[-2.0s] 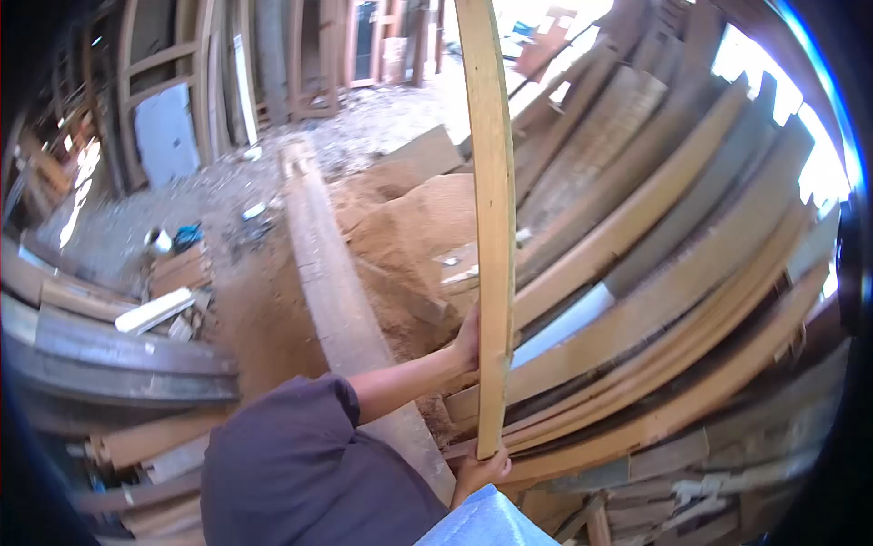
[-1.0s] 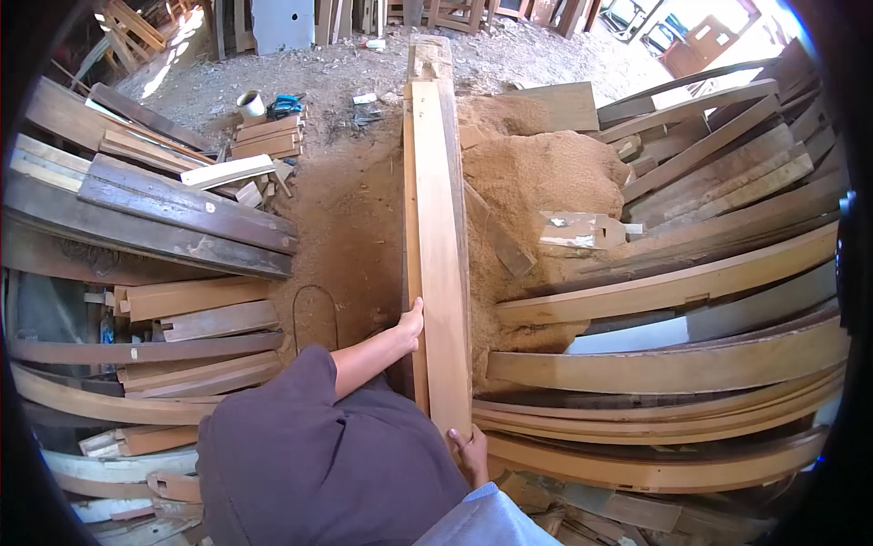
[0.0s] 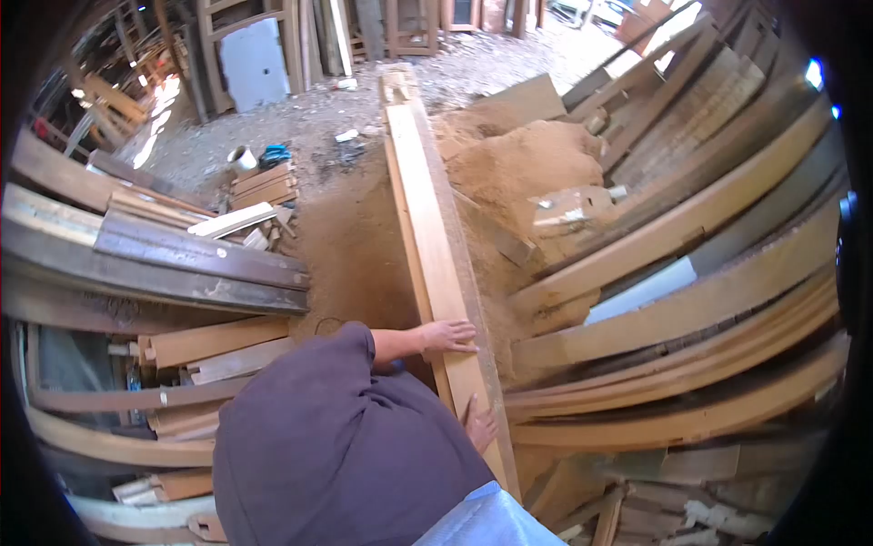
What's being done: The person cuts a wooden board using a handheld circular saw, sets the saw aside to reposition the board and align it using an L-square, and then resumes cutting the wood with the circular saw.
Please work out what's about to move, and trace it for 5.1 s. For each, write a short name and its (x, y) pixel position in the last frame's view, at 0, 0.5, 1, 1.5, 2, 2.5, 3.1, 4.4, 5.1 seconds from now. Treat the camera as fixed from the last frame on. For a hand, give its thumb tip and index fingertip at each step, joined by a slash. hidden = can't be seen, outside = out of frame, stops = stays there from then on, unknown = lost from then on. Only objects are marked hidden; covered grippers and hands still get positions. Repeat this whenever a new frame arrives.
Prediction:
long pale wooden board: (439, 273) (464, 428) stops
red handheld circular saw: hidden (374, 486) (374, 486) (374, 486) (374, 486) (377, 497) (358, 512) outside outside
left hand: (454, 344)/(481, 349) (415, 295)/(462, 289) (414, 290)/(464, 307) (412, 294)/(463, 307) (465, 414)/(494, 405) (493, 475)/(510, 457) (480, 469)/(500, 456) outside/(455, 544) outside/(458, 544)
right hand: (460, 414)/(480, 395) (437, 359)/(463, 344) (276, 350)/(275, 376) (276, 354)/(274, 375) (327, 474)/(330, 475) (392, 481)/(390, 493) (362, 525)/(359, 523) outside outside

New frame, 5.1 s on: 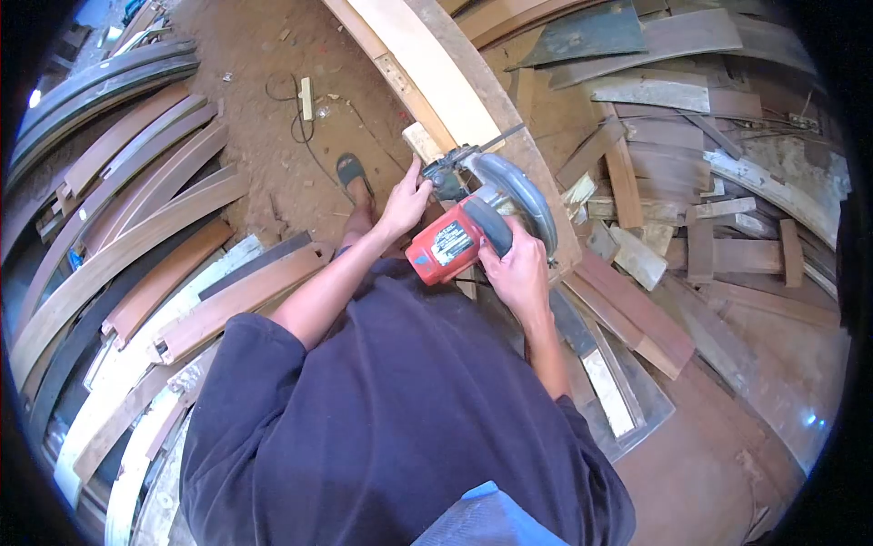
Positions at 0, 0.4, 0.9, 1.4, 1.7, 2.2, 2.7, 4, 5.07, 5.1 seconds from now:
red handheld circular saw: (477, 218) (461, 221) (438, 186) (439, 190) (438, 188) (437, 188) (436, 185) (368, 130) (365, 98) (364, 97)
left hand: (429, 183)/(413, 152) (417, 186)/(405, 160) (393, 144)/(383, 119) (392, 148)/(383, 123) (391, 146)/(381, 118) (392, 144)/(383, 120) (391, 142)/(381, 121) (334, 89)/(338, 77) (319, 58)/(320, 44) (318, 58)/(319, 43)
right hand: (485, 241)/(496, 220) (458, 237)/(475, 222) (422, 175)/(443, 165) (425, 176)/(442, 169) (433, 182)/(442, 168) (433, 182)/(441, 167) (432, 180)/(438, 165) (369, 107)/(376, 78) (333, 66)/(345, 42) (331, 66)/(343, 44)

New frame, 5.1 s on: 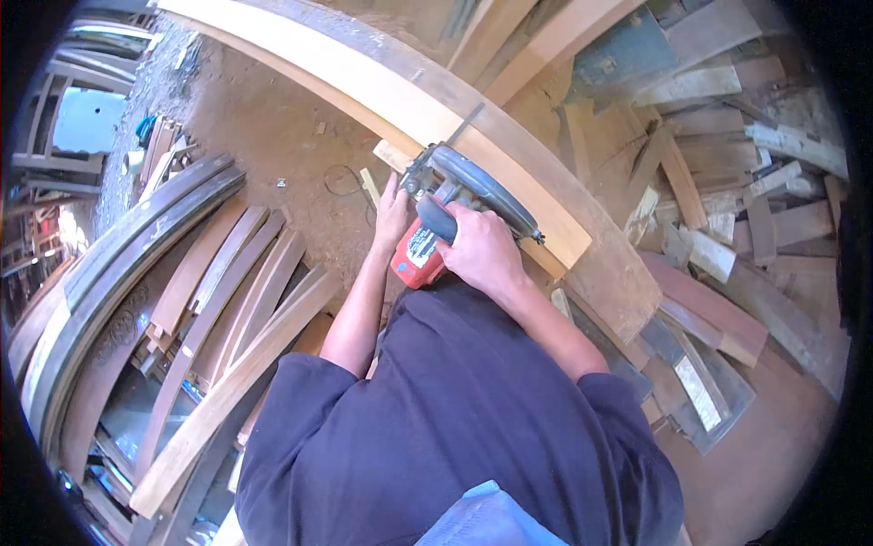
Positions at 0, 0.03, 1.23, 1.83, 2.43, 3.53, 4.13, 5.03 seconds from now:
red handheld circular saw: (453, 207) (451, 207) (389, 172) (357, 139) (319, 112) (270, 79) (243, 65) (216, 48)
left hand: (401, 188)/(392, 167) (400, 189)/(391, 166) (361, 159)/(356, 144) (334, 134)/(334, 127) (304, 114)/(302, 103) (267, 85)/(269, 78) (246, 72)/(252, 66) (219, 57)/(226, 53)
right hand: (442, 240)/(441, 205) (440, 240)/(439, 207) (366, 191)/(375, 178) (325, 151)/(334, 138) (286, 117)/(295, 107) (231, 82)/(241, 71) (206, 68)/(215, 60) (182, 52)/(191, 43)

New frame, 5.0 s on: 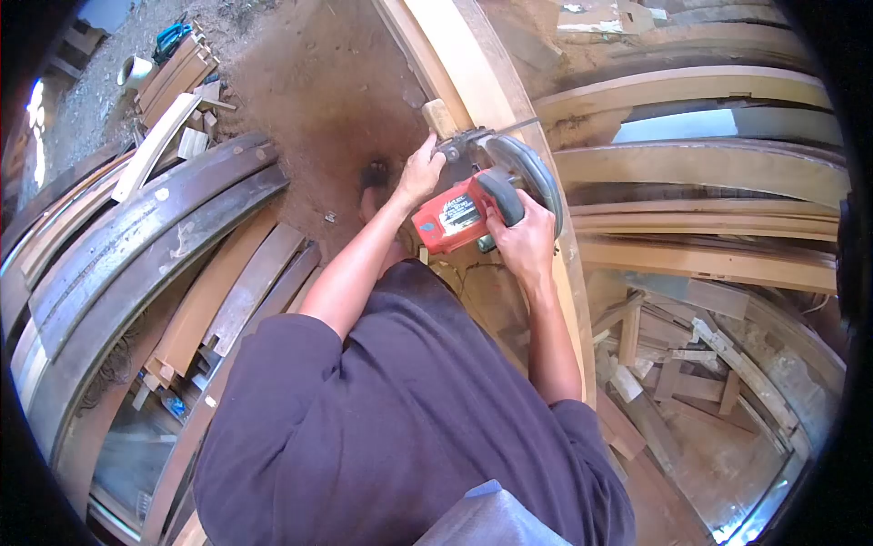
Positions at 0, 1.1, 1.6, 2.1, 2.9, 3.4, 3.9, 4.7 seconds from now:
red handheld circular saw: (487, 191) (441, 88) (417, 50) (389, 7) outside outside outside outside
left hand: (441, 154)/(431, 132) (396, 70)/(392, 53) (377, 41)/(375, 26) (355, 8)/(355, 0) outside outside outside outside
right hand: (492, 209)/(500, 196) (440, 78)/(448, 72) (413, 30)/(421, 28) outside outside outside outside unknown

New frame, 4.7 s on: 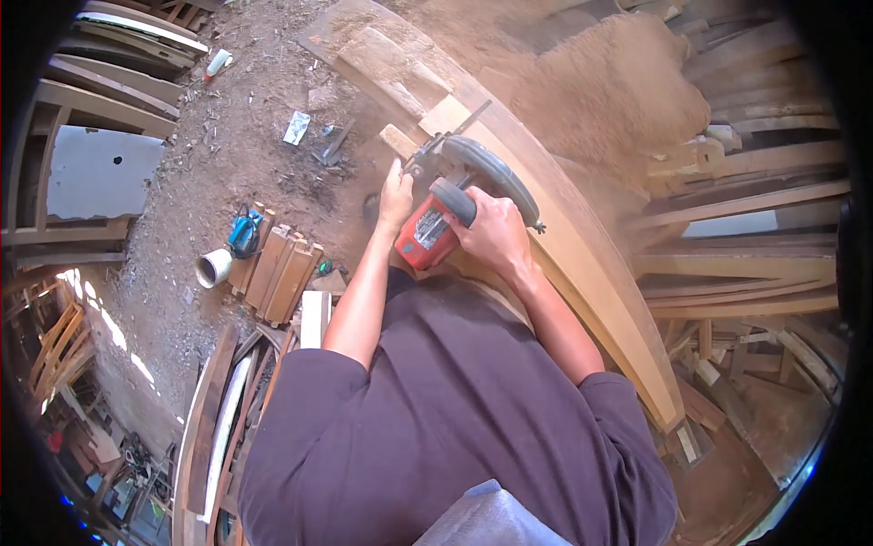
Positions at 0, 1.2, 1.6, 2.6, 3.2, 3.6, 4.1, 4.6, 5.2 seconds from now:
red handheld circular saw: (453, 195) (368, 118) (286, 82) (497, 454) (484, 456) (493, 440) (530, 447) (555, 418) (552, 386)
left hand: (408, 174)/(399, 159) (338, 118)/(337, 106) (252, 90)/(256, 74) (481, 226)/(514, 210) (557, 227)/(561, 210) (618, 329)/(632, 322) (616, 331)/(634, 326) (626, 356)/(645, 348) (636, 362)/(645, 353)
right hand: (450, 215)/(463, 203) (347, 129)/(364, 119) (267, 103)/(282, 85) (496, 464)/(498, 464) (484, 463)/(477, 463) (490, 452)/(486, 454) (525, 452)/(520, 455) (550, 415)/(546, 415) (547, 380)/(545, 381)

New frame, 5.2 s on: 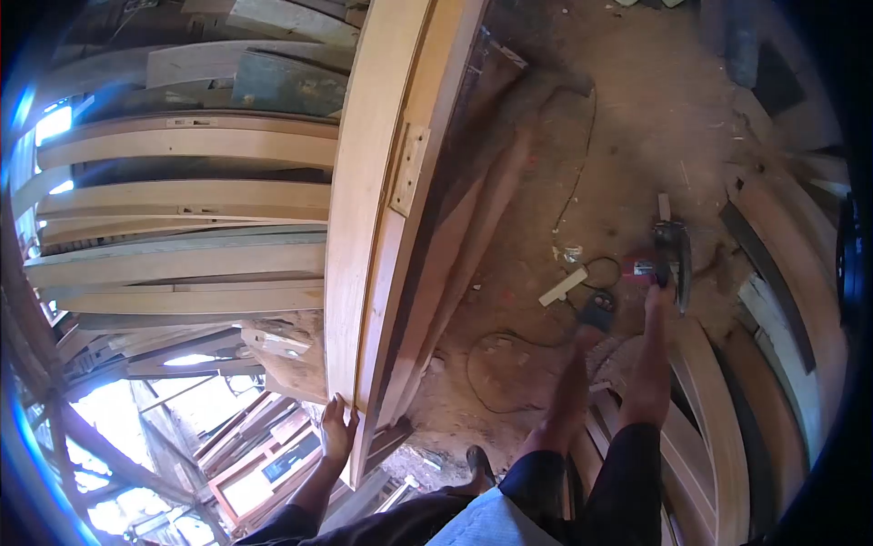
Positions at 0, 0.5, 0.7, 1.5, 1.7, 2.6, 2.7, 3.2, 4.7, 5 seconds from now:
red handheld circular saw: (664, 263) (640, 271) (640, 272) (629, 299) (629, 299) hidden hidden hidden hidden hidden
left hand: (353, 411)/(339, 394) (360, 416)/(342, 403) (363, 415)/(347, 403) (375, 407)/(357, 393) (386, 407)/(384, 402) (371, 428)/(352, 417) (358, 455)/(335, 457) (538, 479)/(553, 475) (477, 512)/(485, 509) (479, 516)/(483, 516)
right hand: (652, 275)/(662, 267) (605, 292)/(621, 277) (602, 291)/(615, 276) (614, 355)/(621, 342) (590, 353)/(593, 338) (283, 497)/(275, 483) outside outside (363, 498)/(362, 497) (357, 477)/(350, 475)

